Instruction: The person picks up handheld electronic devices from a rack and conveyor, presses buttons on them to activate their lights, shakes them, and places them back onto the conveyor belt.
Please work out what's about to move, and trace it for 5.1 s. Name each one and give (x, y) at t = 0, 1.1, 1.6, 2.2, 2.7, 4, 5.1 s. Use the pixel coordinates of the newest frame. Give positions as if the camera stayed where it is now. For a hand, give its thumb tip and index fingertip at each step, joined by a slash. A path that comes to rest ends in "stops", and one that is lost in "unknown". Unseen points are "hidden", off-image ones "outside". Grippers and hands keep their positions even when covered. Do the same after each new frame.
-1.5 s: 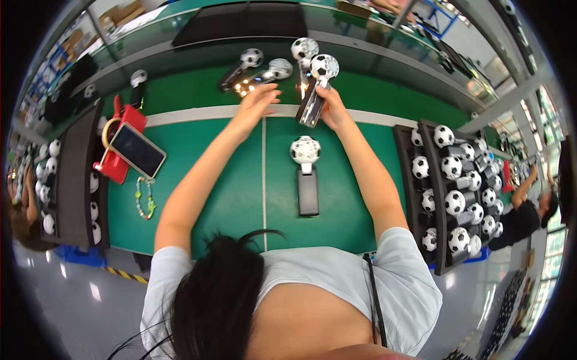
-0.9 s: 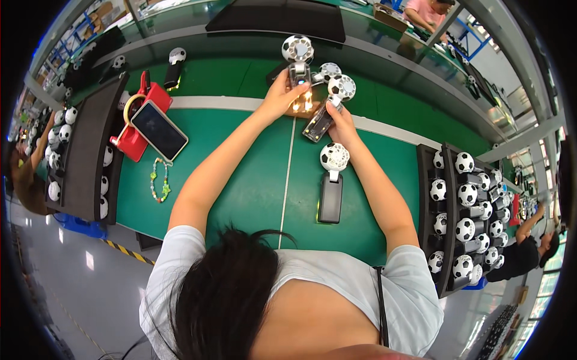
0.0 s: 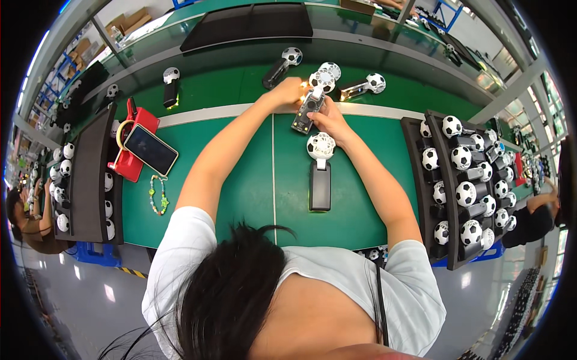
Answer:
soccer-ball handheld fan: (313, 102) (274, 106) (274, 107) (274, 108) (274, 108) (277, 102) (527, 163)
soccer-ball fan with amber lights: (319, 79) (242, 112) (242, 113) (239, 115) (237, 116) (224, 122) (150, 139)
left hand: (309, 94)/(300, 92) (255, 126)/(252, 107) (256, 126)/(253, 108) (255, 127)/(252, 108) (255, 126)/(253, 107) (254, 127)/(251, 103) (188, 129)/(187, 122)
right hand: (311, 115)/(315, 97) (275, 125)/(272, 98) (274, 126)/(272, 99) (274, 128)/(271, 101) (274, 127)/(272, 100) (278, 121)/(275, 95) (534, 191)/(523, 151)

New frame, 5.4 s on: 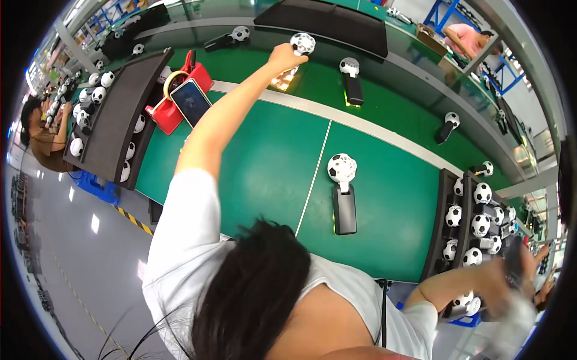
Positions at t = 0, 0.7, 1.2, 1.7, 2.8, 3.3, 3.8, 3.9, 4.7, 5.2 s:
soccer-ball handheld fan: (516, 292) (502, 341) (496, 307) (438, 161) (446, 211) (521, 261) (507, 217) hidden hidden hidden
soccer-ball fan with amber lights: (292, 61) (387, 92) stops
soccer-ball fan with amber lights: (352, 81) (361, 89) (338, 101) (330, 117) (325, 121) (325, 122) (323, 122) (321, 123) (318, 124) (320, 114)
soccer-ball fan with blue center: (447, 128) (447, 128) (447, 128) (447, 128) (447, 128) (447, 128) (447, 128) (447, 128) (493, 139) (404, 91)
left hand: (307, 60)/(296, 55) (364, 91)/(351, 76) (343, 104)/(346, 101) (330, 120)/(340, 113) (327, 128)/(333, 117) (326, 129)/(333, 118) (324, 129)/(328, 116) (320, 129)/(323, 117) (310, 133)/(311, 118) (320, 134)/(321, 107)

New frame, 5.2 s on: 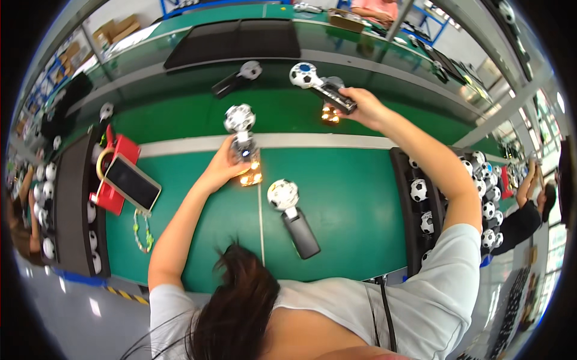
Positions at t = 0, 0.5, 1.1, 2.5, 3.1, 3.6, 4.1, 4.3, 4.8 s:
soccer-ball fan with amber lights: (244, 145) (242, 132) (242, 133) (242, 134) (237, 134) hidden hidden (171, 185) (261, 111)
soccer-ball fan with blue center: (323, 87) (265, 124) (268, 129) (268, 131) (268, 129) (518, 228) (494, 214) (354, 165) (302, 119)
left hand: (252, 165)/(245, 135) (249, 149)/(243, 125) (248, 151)/(243, 123) (248, 152)/(241, 123) (244, 155)/(241, 124) unknown
right hand: (343, 90)/(334, 96) (268, 142)/(270, 127) (268, 147)/(267, 130) (267, 151)/(266, 131) (266, 154)/(264, 126) (536, 217)/(534, 180) (508, 250)/(509, 192) (347, 150)/(357, 126) (293, 82)/(303, 85)

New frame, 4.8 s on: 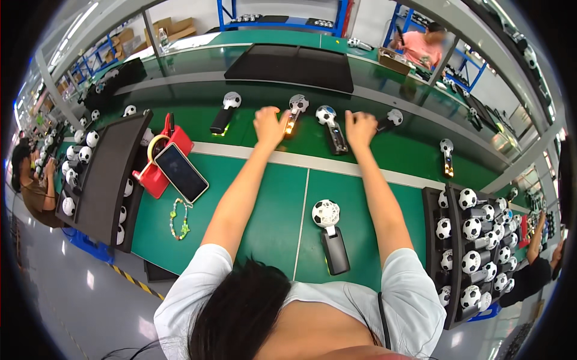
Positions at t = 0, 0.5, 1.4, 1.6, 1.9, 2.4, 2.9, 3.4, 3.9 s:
soccer-ball fan with amber lights: (226, 112) (237, 103) (298, 151) stops
soccer-ball handheld fan: (388, 121) (397, 132) (319, 173) (322, 171) stops
left hand: (289, 115)/(277, 111) (238, 107)/(235, 112) (303, 170)/(305, 151) (302, 168)/(304, 149) unknown
right hand: (347, 114)/(355, 118) (403, 130)/(398, 126) (318, 175)/(316, 156) stops

